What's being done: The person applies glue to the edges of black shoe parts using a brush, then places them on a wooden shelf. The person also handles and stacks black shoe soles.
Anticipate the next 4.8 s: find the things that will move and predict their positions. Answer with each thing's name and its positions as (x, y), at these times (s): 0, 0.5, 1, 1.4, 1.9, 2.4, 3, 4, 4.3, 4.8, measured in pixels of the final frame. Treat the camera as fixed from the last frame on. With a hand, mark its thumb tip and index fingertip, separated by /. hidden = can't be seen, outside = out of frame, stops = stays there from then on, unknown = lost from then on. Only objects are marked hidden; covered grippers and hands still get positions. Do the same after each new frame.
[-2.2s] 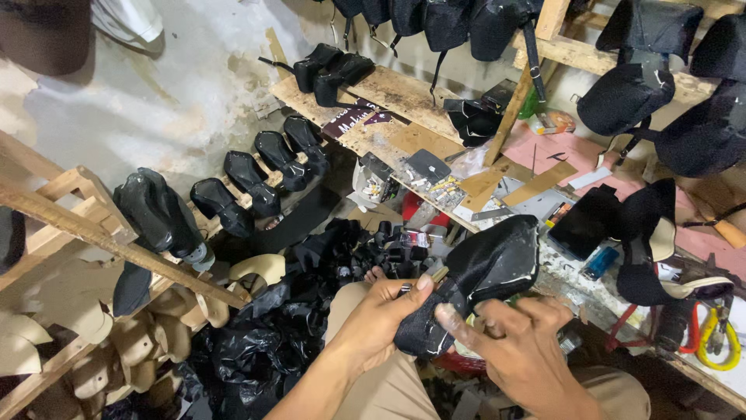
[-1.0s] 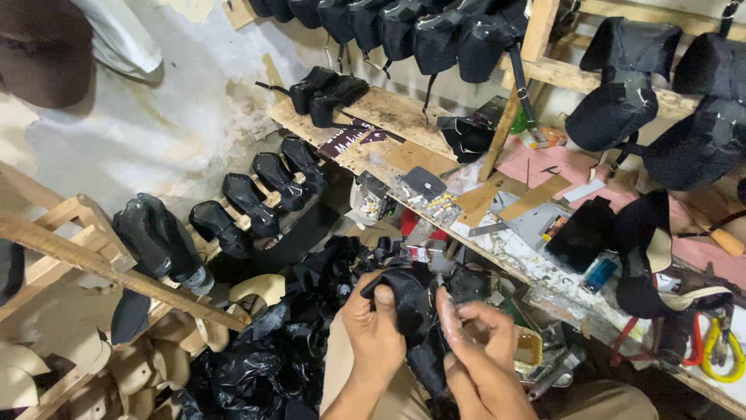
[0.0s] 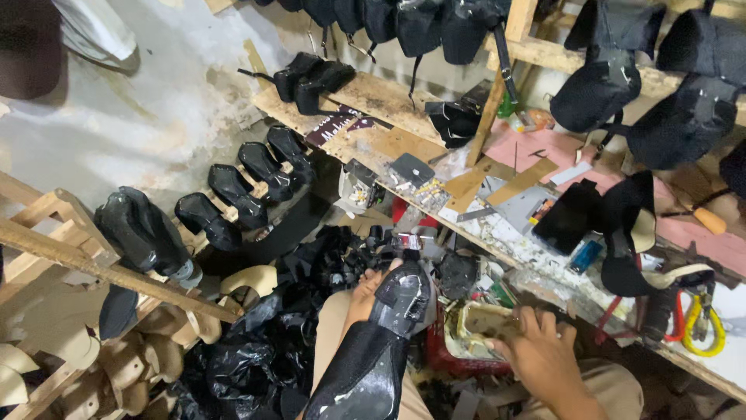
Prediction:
black pointed shoe with ankle strap: (375, 350) (405, 352) (419, 356) (435, 347) (424, 348) (412, 353) (422, 315) (410, 302) (415, 300) (439, 303)
left hand: (398, 270)/(409, 292) (429, 274)/(435, 298) (442, 273)/(451, 296) (437, 262)/(438, 286) (443, 260)/(443, 286) (435, 265)/(449, 290) (395, 235)/(407, 241) (378, 295)/(412, 289) (391, 295)/(415, 287) (423, 316)/(443, 294)
right hand: (492, 346)/(506, 336) (509, 334)/(494, 325) (496, 333)/(456, 312) (492, 343)/(456, 319) (454, 370)/(460, 359) (496, 339)/(461, 315) (429, 366)/(464, 288) (485, 351)/(502, 332) (497, 343)/(517, 339) (493, 341)/(476, 299)

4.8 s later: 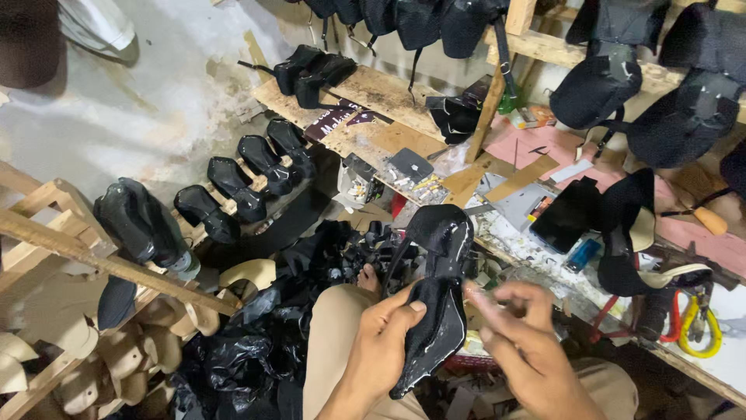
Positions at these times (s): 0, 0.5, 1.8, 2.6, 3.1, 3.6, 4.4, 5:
black pointed shoe with ankle strap: (434, 296) (429, 299) (437, 299) (440, 307) (432, 312) (431, 306) (429, 291) (443, 288)
left hand: (418, 309)/(439, 287) (422, 307)/(444, 296) (421, 299)/(444, 292) (424, 309)/(450, 299) (416, 305)/(443, 301) (414, 289)/(436, 288) (402, 278)/(413, 284) (425, 282)/(436, 291)
right hand: (487, 335)/(471, 293) (488, 337)/(447, 302) (492, 345)/(460, 300) (502, 332)/(466, 294) (485, 334)/(448, 313) (460, 363)/(425, 345) (484, 339)/(499, 333) (486, 354)/(458, 315)

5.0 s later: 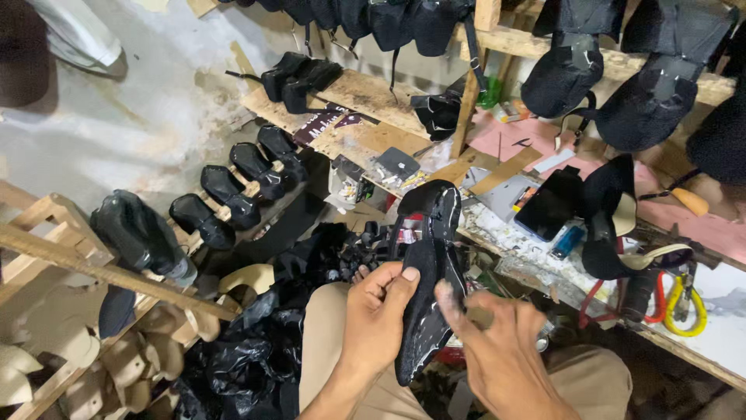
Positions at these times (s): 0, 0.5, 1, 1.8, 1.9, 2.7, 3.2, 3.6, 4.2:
black pointed shoe with ankle strap: (429, 280) (430, 283) (428, 286) (409, 272) (404, 265) (392, 274) (405, 290) (420, 290) (426, 291)
left hand: (411, 275)/(423, 283) (416, 272)/(429, 283) (412, 267)/(425, 278) (391, 245)/(401, 258) (384, 249)/(396, 253) (372, 273)/(386, 252) (395, 288)/(408, 273) (413, 291)/(427, 275) (417, 282)/(428, 285)
right hand: (475, 343)/(445, 305) (481, 338)/(438, 308) (456, 350)/(414, 339) (453, 327)/(436, 299) (460, 311)/(479, 251) (486, 319)/(495, 312) (507, 303)/(479, 313) (476, 322)/(452, 286) (451, 346)/(429, 343)

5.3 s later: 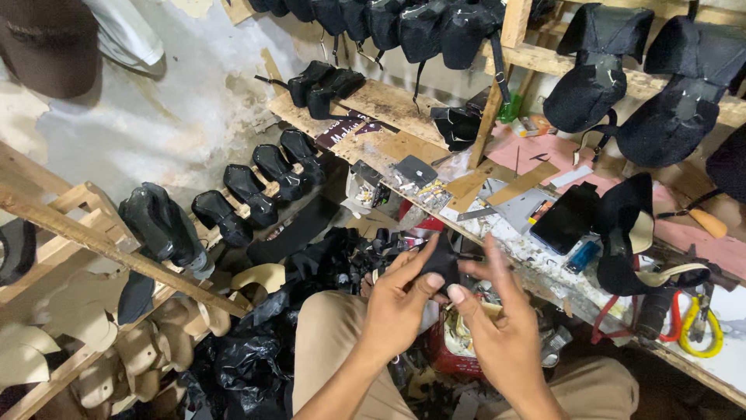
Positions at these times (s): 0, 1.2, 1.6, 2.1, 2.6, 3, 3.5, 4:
black pointed shoe with ankle strap: (438, 266) (444, 276) (452, 294) (449, 312) (443, 327) (430, 330) (398, 328) (398, 333)
left hand: (437, 276)/(438, 240) (447, 281)/(451, 255) (453, 285)/(459, 264) (451, 278)/(441, 298) (443, 282)/(436, 309) (431, 275)/(438, 306) (394, 266)/(415, 273) (393, 268)/(402, 290)
right hand: (455, 296)/(489, 241) (479, 332)/(476, 290) (488, 314)/(472, 278) (502, 291)/(470, 291) (491, 312)/(459, 307) (488, 317)/(440, 313) (490, 333)/(503, 306) (493, 346)/(512, 341)

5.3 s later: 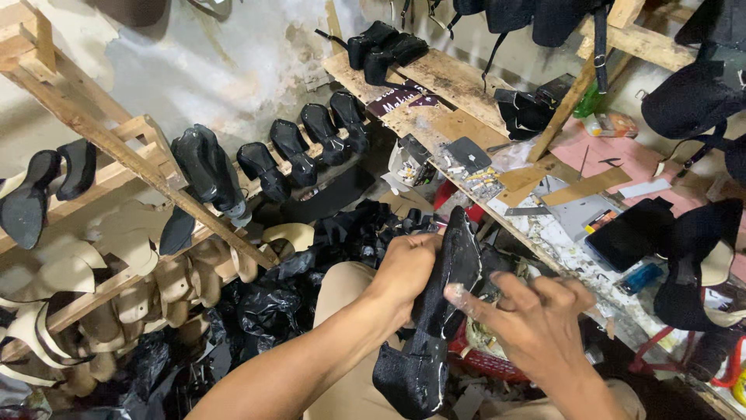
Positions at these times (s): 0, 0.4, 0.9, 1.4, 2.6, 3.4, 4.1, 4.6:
black pointed shoe with ankle strap: (436, 313) (434, 292) (430, 268) (441, 297) (438, 306) (427, 281) (383, 233) (402, 205)
left hand: (445, 243)/(462, 253) (427, 212)/(448, 228) (414, 193)/(433, 219) (441, 227)/(461, 249) (448, 234)/(468, 252) (426, 211)/(446, 224) (372, 184)/(392, 179) (362, 161)/(379, 155)
right hand: (498, 304)/(454, 296) (473, 338)/(445, 319) (477, 334)/(443, 312) (493, 299)/(450, 301) (466, 329)/(448, 326) (499, 295)/(462, 244) (473, 318)/(434, 299) (401, 290)/(480, 213)

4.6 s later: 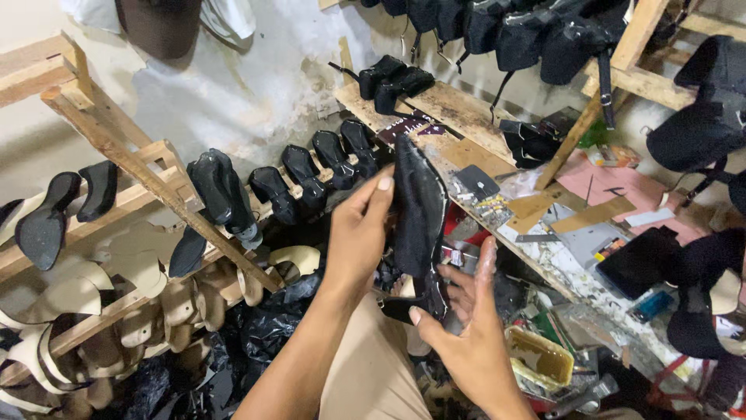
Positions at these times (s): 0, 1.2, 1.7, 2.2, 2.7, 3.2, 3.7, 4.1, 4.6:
black pointed shoe with ankle strap: (420, 231) (390, 105) (424, 87) (417, 103) (425, 101) stops
black pointed shoe with cream lining: (708, 292) hidden hidden hidden (700, 268) (690, 291) (599, 372) (541, 329) (435, 264)
left hand: (380, 187)/(395, 182) (358, 101)/(365, 98) (399, 86)/(407, 81) (387, 101)/(395, 104) (485, 202)/(489, 196) (623, 283)/(656, 319) (521, 320)/(568, 390) (451, 367)/(474, 338) (383, 298)/(413, 289)
right hand: (417, 315)/(494, 239) (473, 291)/(481, 281) (449, 304)/(458, 295) unknown

